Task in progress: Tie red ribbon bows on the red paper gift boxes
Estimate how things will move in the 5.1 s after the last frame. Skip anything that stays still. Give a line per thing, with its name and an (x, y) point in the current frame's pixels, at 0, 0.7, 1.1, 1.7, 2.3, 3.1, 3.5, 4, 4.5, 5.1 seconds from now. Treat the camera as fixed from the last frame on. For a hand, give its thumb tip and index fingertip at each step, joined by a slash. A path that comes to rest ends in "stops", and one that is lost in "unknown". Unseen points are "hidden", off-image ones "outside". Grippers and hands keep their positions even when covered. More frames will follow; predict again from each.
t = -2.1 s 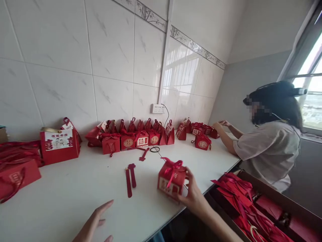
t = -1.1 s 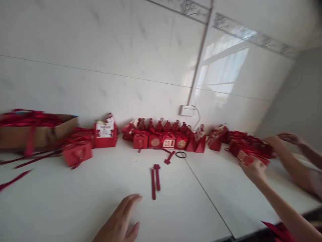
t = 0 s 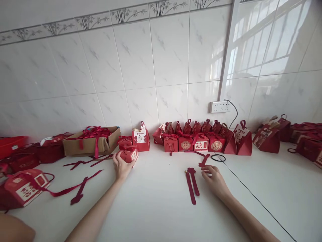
red gift box with ribbon bow: (129, 157) (182, 220) (182, 221) (182, 225) (183, 226) (179, 228) (178, 229) outside outside (177, 234)
left hand: (133, 160)/(121, 151) (160, 214)/(157, 189) (173, 236)/outside (107, 217)/(103, 224) (173, 208)/(171, 207) (170, 208)/(171, 202) (162, 206)/(160, 199) (123, 189)/(121, 201) (158, 164)/(171, 151) (136, 189)/(136, 192)
right hand: (203, 171)/(201, 171) (212, 225)/outside (201, 183)/(197, 194) (249, 194)/(254, 191) (192, 200)/(189, 203) (190, 220)/(201, 230) (206, 229)/(201, 216) (216, 198)/(204, 175) (179, 154)/(184, 172) (252, 189)/(237, 222)

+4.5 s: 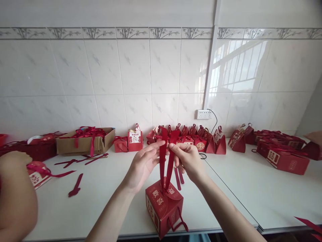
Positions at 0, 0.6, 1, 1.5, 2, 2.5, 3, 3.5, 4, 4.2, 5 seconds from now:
red gift box with ribbon bow: (164, 207) (166, 204) (170, 214) (172, 214) (176, 213) (176, 212) (175, 214) (175, 216) (176, 215) stops
left hand: (156, 149)/(164, 142) (136, 174)/(135, 178) (159, 208)/(151, 215) (159, 197)/(152, 211) (161, 199)/(155, 212) (162, 197)/(156, 209) (161, 196)/(160, 204) (174, 186)/(177, 189) (167, 190)/(171, 193) (173, 198)/(176, 200) (174, 186)/(176, 200)
right hand: (170, 143)/(173, 157) (211, 164)/(205, 189) (180, 198)/(183, 198) (188, 202)/(197, 212) (193, 207)/(204, 219) (190, 199)/(190, 205) (174, 191)/(170, 193) (173, 193)/(175, 186) (176, 191)/(180, 185) (177, 189)/(180, 185) (180, 195)/(180, 196)

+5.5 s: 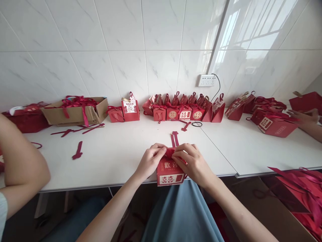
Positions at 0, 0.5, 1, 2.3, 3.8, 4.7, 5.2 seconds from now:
red gift box with ribbon bow: (171, 168) (169, 166) (166, 165) (166, 168) (167, 168) (159, 164) (163, 162)
left hand: (166, 147)/(169, 156) (160, 155)/(159, 159) (159, 161)/(159, 168) (155, 158)/(148, 168) (154, 158)/(150, 169) (138, 157)/(135, 154) (147, 158)/(147, 165)
right hand: (175, 155)/(173, 156) (186, 152)/(186, 159) (171, 153)/(179, 164) (178, 159)/(181, 174) (180, 156)/(188, 167) (189, 153)/(184, 155) (177, 155)/(180, 166)

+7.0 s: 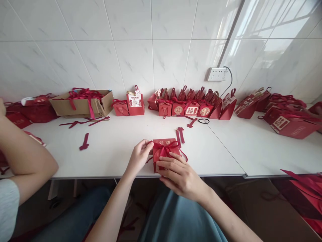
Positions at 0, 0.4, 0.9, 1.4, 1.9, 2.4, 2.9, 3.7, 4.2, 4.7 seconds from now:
red gift box with ribbon bow: (166, 155) (166, 156) (166, 156) (166, 156) (168, 152) (179, 160) (207, 161) outside outside outside
left hand: (154, 143)/(151, 150) (153, 143)/(150, 152) (154, 146)/(150, 155) (143, 143)/(143, 152) (159, 146)/(157, 151) (187, 183)/(187, 185) (169, 147)/(166, 154) (189, 170)/(194, 157) (191, 168)/(194, 156) (191, 169)/(193, 156)
right hand: (163, 180)/(155, 175) (180, 133)/(186, 151) (177, 142)/(181, 150) (187, 142)/(185, 145) (170, 167)/(179, 133) (179, 172)/(202, 141) (209, 171)/(238, 147) outside unknown

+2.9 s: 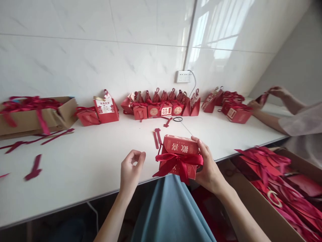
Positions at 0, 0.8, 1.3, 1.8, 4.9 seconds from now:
red gift box with ribbon bow: (180, 158) (270, 155) outside (301, 205) hidden
red gift box with white illustrated flap and gold loop: (107, 110) hidden hidden hidden (130, 120)
left hand: (145, 151)/(143, 160) (169, 169)/(173, 156) (170, 167)/(172, 155) (171, 168)/(172, 155) (118, 127)/(115, 133)
right hand: (183, 166)/(199, 140) (313, 163)/(260, 146) outside (304, 213)/outside (172, 152)/(171, 158)

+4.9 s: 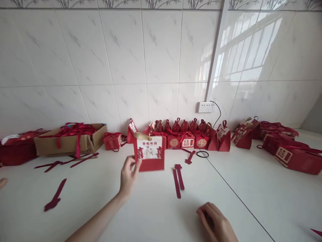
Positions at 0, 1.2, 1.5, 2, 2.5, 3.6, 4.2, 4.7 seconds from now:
red gift box with white illustrated flap and gold loop: (150, 153) outside (172, 236) outside (175, 241) (174, 229) (213, 226) (201, 224)
left hand: (138, 161)/(134, 168) (174, 214)/(185, 204) (171, 197)/(171, 200) (168, 202)/(183, 192) (168, 204)/(181, 191) (159, 239)/(153, 197) outside/(180, 215) (173, 210)/(175, 212)
right hand: (200, 210)/(199, 219) (175, 224)/(166, 208) (180, 206)/(181, 201) (180, 204)/(178, 202) (181, 202)/(179, 208) (190, 235)/(188, 201) (216, 231)/(209, 219) (231, 214)/(213, 221)

